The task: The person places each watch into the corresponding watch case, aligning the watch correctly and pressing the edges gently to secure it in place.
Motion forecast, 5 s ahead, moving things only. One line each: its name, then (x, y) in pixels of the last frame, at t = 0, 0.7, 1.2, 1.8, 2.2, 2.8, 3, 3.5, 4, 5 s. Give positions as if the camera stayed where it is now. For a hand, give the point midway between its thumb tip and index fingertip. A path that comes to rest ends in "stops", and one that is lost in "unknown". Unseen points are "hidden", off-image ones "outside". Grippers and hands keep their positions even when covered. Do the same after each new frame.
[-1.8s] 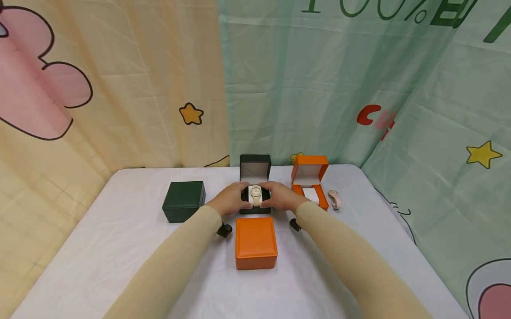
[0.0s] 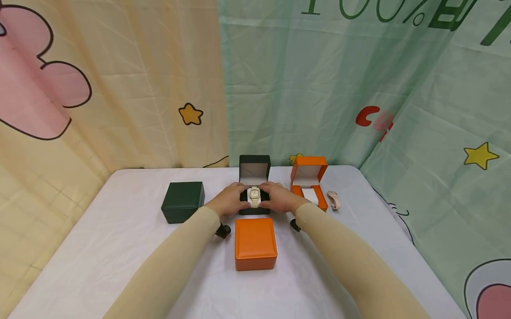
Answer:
right hand: (256, 196) (255, 196) (256, 197) (256, 196) (257, 196) (263, 170) (266, 157) (263, 155) (263, 157) (262, 160)

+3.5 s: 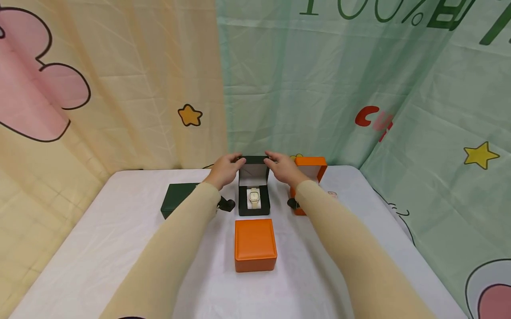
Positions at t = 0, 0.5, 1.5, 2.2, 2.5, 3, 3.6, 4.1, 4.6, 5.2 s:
right hand: (263, 155) (262, 158) (262, 161) (262, 165) (262, 166) (263, 170) (263, 173) (264, 177) (264, 183) (263, 190)

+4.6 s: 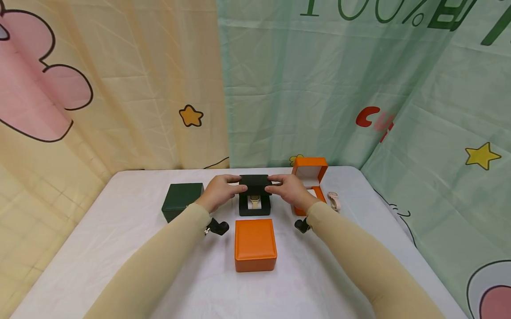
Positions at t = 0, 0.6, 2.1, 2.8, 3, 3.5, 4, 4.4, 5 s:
left hand: (242, 183) (242, 189) (242, 197) (242, 199) (242, 199) (242, 198) (244, 195) (272, 183) (306, 190)
right hand: (265, 184) (264, 190) (264, 199) (264, 199) (264, 200) (264, 200) (277, 193) (322, 182) (339, 194)

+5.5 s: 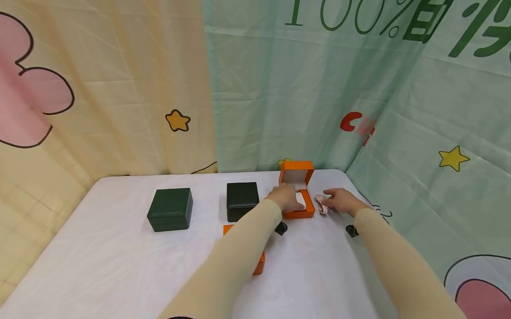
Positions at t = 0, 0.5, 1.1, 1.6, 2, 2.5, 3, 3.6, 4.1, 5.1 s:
white watch cushion: (300, 200) (299, 201) (299, 202) (300, 202) (300, 202) (300, 201) (299, 198) (293, 190) (284, 188) (246, 190)
pink watch: (321, 203) (320, 202) (320, 202) (319, 201) (319, 202) (319, 201) (323, 198) (322, 190) (317, 185) (271, 189)
left hand: (297, 203) (298, 203) (294, 204) (295, 205) (296, 205) (295, 204) (297, 200) (292, 193) (283, 189) (244, 189)
right hand: (322, 199) (320, 201) (318, 202) (317, 202) (317, 202) (317, 201) (320, 197) (319, 189) (315, 185) (271, 187)

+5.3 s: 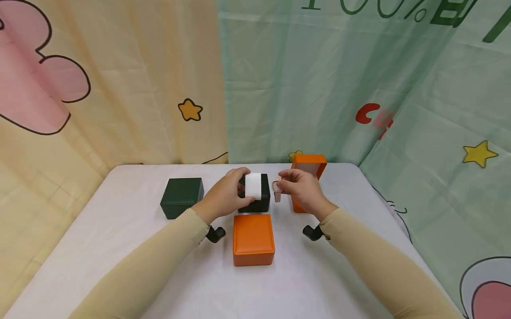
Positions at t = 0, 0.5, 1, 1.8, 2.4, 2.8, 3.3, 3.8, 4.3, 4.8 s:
pink watch: (276, 188) (271, 183) (266, 180) (264, 178) (265, 176) (262, 178) stops
right hand: (276, 181) (271, 173) (265, 173) (263, 176) stops

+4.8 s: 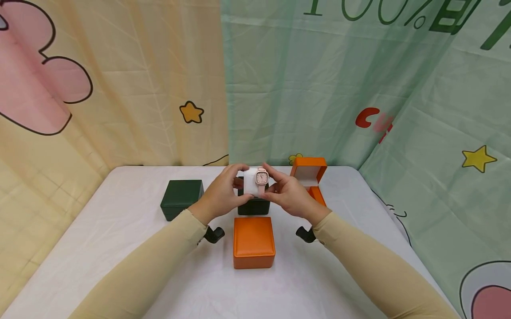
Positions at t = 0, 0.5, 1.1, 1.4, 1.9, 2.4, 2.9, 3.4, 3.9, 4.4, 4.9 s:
right hand: (261, 179) (260, 181) (258, 183) (258, 184) (257, 184) (257, 185) (254, 187) stops

